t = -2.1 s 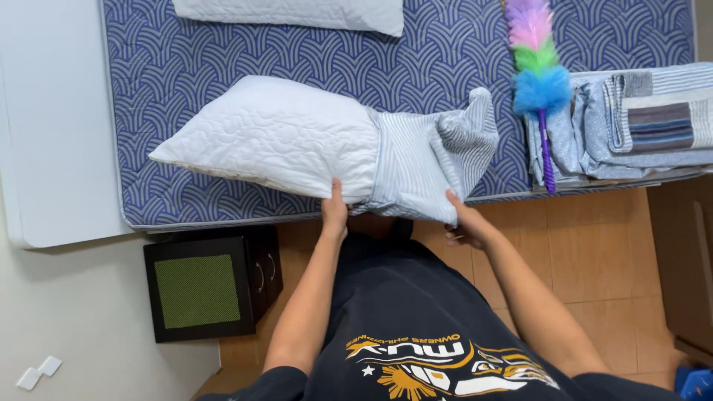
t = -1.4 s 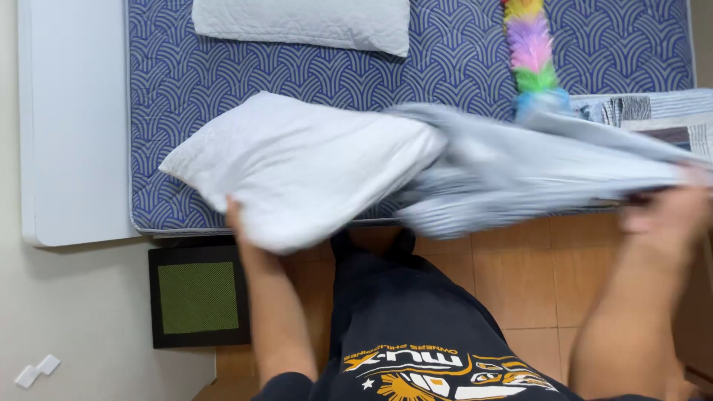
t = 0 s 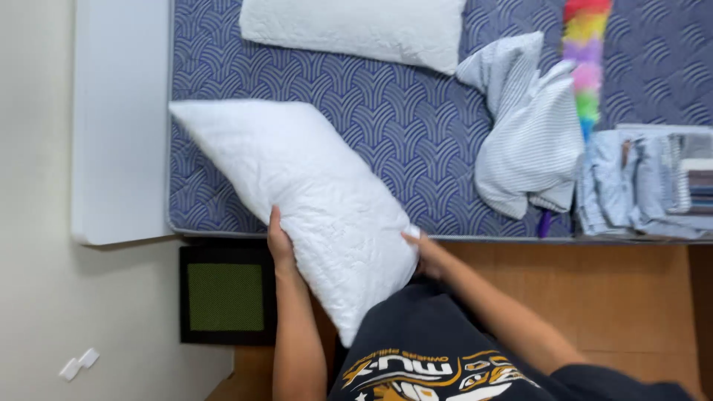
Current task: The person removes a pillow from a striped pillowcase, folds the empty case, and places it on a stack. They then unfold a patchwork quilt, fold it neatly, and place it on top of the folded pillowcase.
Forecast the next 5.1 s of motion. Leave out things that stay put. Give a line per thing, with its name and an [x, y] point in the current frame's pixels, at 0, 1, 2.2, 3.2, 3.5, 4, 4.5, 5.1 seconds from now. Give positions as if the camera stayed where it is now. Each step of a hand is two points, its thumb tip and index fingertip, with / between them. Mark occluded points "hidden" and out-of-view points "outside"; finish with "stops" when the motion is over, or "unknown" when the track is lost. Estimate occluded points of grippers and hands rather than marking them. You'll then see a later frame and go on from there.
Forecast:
white quilted pillow: [312, 206] [262, 103] stops
blue striped pillowcase: [526, 128] [549, 131] [594, 147] [521, 157] [517, 149] [501, 186] outside [476, 174]
left hand: [272, 207]/[290, 198] [379, 240]/[378, 244] [532, 180]/[523, 153] [478, 131]/[483, 116] [401, 136]/[402, 131] [391, 209]/[386, 208] outside [398, 236]/[389, 234]
right hand: [403, 231]/[413, 224] [485, 199]/[495, 191] [651, 186]/[664, 145] [503, 204]/[502, 186] [582, 193]/[577, 189] [551, 236]/[556, 235] unknown

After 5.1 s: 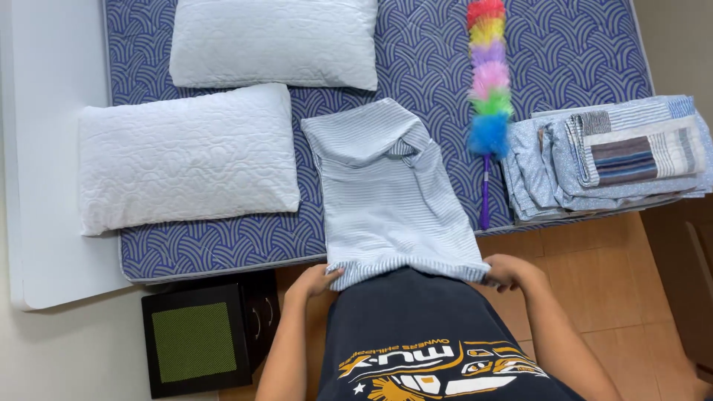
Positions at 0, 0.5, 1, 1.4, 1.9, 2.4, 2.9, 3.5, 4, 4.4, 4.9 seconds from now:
blue striped pillowcase: [390, 195] [374, 59] [382, 168] [361, 175] [386, 211] [389, 157] [400, 215] [400, 219] [402, 208] [384, 204] [380, 204]
left hand: [342, 265]/[337, 264] [226, 75]/[220, 55] [329, 259]/[322, 249] [398, 205]/[393, 193] [371, 209]/[384, 213] [412, 203]/[406, 197] [381, 208]/[385, 230] [365, 190]/[371, 175] [384, 177]/[409, 179] [399, 208]/[403, 181] [410, 210]/[402, 191]
right hand: [482, 270]/[485, 273] [611, 33]/[627, 17] [460, 237]/[459, 228] [373, 291]/[362, 283] [400, 185]/[389, 165] [439, 172]/[438, 170] [443, 170]/[421, 178] [437, 211]/[429, 194] [438, 174]/[422, 185] [404, 225]/[401, 206] [419, 186]/[405, 184]

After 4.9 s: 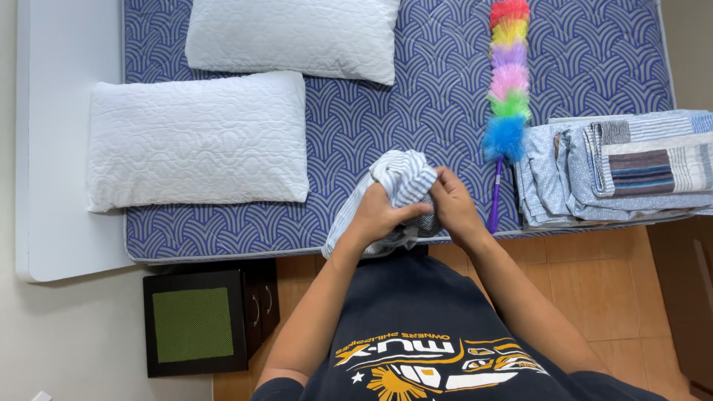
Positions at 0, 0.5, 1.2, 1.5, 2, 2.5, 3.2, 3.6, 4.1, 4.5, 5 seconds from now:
blue striped pillowcase: [390, 195] [376, 188] [388, 207] [396, 207] [398, 191] [417, 194] [441, 191] [453, 182] [440, 202] [422, 201] [437, 194]
left hand: [421, 202]/[413, 182] [386, 169]/[391, 161] [405, 192]/[411, 182] [404, 208]/[407, 204] [391, 158]/[403, 153] [394, 162]/[406, 161] [430, 191]/[424, 170] [420, 192]/[430, 184] [398, 193]/[401, 191] [428, 180]/[438, 178] [395, 193]/[396, 178]
right hand: [430, 178]/[415, 177] [398, 196]/[406, 162] [417, 188]/[419, 185] [441, 168]/[443, 171] [434, 186]/[434, 179] [462, 172]/[457, 163] [504, 155]/[478, 156] [503, 162]/[514, 122] [473, 176]/[471, 183] [453, 196]/[453, 171] [483, 198]/[475, 184]

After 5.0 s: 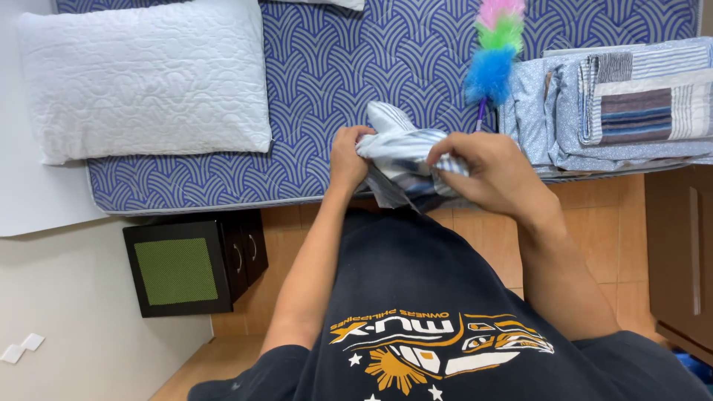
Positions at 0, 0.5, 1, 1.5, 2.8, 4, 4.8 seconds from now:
blue striped pillowcase: [407, 158] [409, 163] [389, 166] [421, 136] [421, 132] [433, 145] [417, 144]
left hand: [369, 153]/[371, 137] [369, 157]/[388, 139] [348, 136]/[356, 122] [335, 133]/[360, 124] [406, 148]/[393, 123] [411, 183]/[401, 117] [417, 170]/[411, 128]
right hand: [445, 169]/[437, 153] [494, 115]/[503, 99] [408, 179]/[427, 168] [516, 118]/[531, 115] [460, 155]/[469, 141] [490, 151]/[497, 116] [460, 163]/[444, 136]

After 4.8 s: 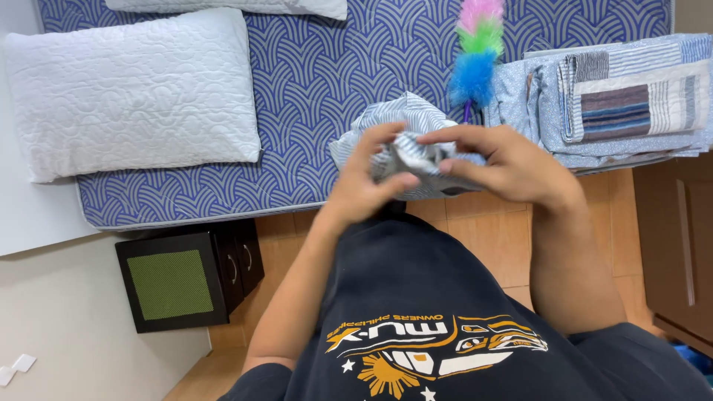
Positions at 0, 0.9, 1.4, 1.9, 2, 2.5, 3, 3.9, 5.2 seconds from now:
blue striped pillowcase: [403, 147] [409, 156] [412, 158] [378, 153] [393, 149] [378, 140] [378, 140] [395, 148] [378, 150]
left hand: [405, 173]/[397, 131] [385, 149]/[387, 136] [418, 176]/[408, 157] [327, 132]/[318, 120] [366, 155]/[358, 136] [399, 169]/[391, 153] [382, 184]/[384, 169] [417, 173]/[412, 133] [277, 155]/[277, 146]
right hand: [445, 163]/[428, 138] [437, 159]/[441, 147] [432, 176]/[432, 165] [449, 144]/[452, 142] [444, 129]/[448, 120] [404, 156]/[394, 142] [399, 141]/[394, 134] [442, 152]/[432, 131] [522, 103]/[539, 108]

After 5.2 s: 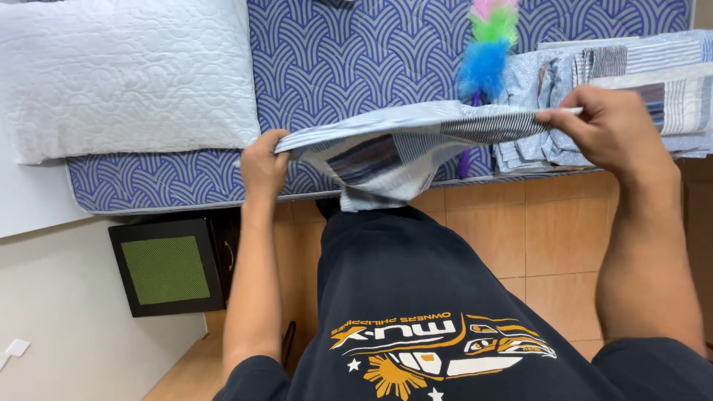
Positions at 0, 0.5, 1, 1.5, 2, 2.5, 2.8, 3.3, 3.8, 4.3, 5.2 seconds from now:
blue striped pillowcase: [396, 145] [394, 174] outside [381, 132] [397, 112] [400, 169] [402, 121] [382, 142] [365, 132] [399, 122] [412, 88]
left hand: [289, 143]/[289, 134] [298, 168]/[293, 157] outside [283, 226]/[296, 213] [273, 91]/[278, 79] [308, 230]/[311, 230] [281, 121]/[279, 120] [322, 217]/[317, 209] [394, 136]/[392, 120] [353, 101]/[366, 111] [310, 46]/[328, 30]
right hand: [550, 106]/[565, 113] [511, 139]/[513, 148] outside [487, 223]/[475, 220] [550, 81]/[550, 88] [511, 155]/[509, 154] [548, 91]/[547, 97] [454, 193]/[445, 185] [406, 202]/[419, 206] [415, 152]/[405, 113] [476, 139]/[511, 92]

